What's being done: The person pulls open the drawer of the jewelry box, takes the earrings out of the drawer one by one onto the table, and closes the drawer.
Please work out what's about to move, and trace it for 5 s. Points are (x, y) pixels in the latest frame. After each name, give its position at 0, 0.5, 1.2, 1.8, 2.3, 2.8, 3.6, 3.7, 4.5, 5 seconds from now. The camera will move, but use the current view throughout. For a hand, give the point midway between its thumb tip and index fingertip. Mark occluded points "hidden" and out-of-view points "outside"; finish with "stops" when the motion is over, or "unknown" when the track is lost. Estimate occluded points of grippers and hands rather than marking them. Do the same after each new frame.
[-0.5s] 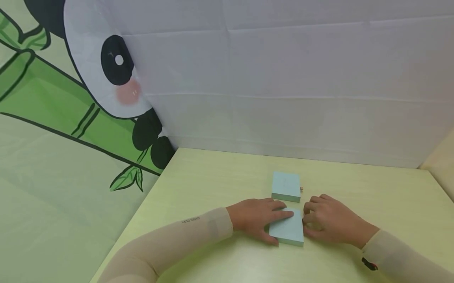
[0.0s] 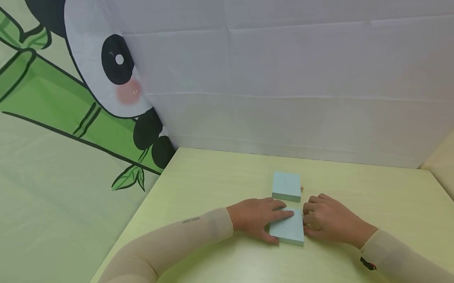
jewelry box drawer with black lining: hidden hidden hidden hidden (304, 226) (305, 223) (307, 220) (307, 219) (309, 216) (307, 221)
left hand: (279, 227) (278, 229) (276, 233) (277, 231) (279, 228) (280, 225) (282, 222) (283, 222) (285, 219) (282, 223)
right hand: (298, 227) (298, 228) (298, 232) (299, 232) (301, 229) (303, 227) (304, 224) (305, 224) (305, 221) (302, 224)

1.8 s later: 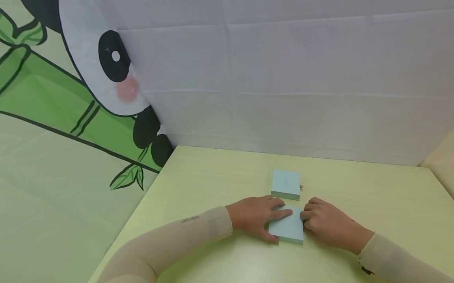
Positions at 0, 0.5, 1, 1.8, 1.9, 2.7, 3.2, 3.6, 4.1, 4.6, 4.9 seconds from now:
jewelry box drawer with black lining: hidden (305, 220) (306, 217) (307, 214) (307, 214) (309, 211) (307, 215) (304, 213) (304, 213) (305, 210) (306, 206)
left hand: (278, 226) (280, 223) (282, 220) (284, 217) (284, 217) (286, 214) (283, 217) (280, 215) (280, 216) unknown
right hand: (300, 225) (302, 223) (304, 221) (305, 218) (305, 218) (306, 215) (303, 218) (301, 215) (301, 216) (301, 212) (302, 209)

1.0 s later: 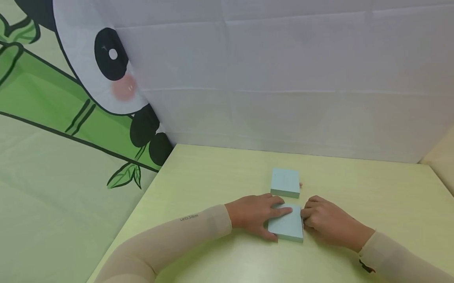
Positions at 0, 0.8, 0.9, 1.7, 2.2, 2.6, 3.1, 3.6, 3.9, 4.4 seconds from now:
jewelry box drawer with black lining: (302, 222) (304, 219) (304, 219) (306, 216) (304, 220) (301, 217) (301, 217) (302, 214) (303, 211) (305, 206)
right hand: (300, 226) (301, 222) (302, 222) (303, 219) (300, 223) (297, 220) (297, 221) (298, 216) (299, 214) (302, 209)

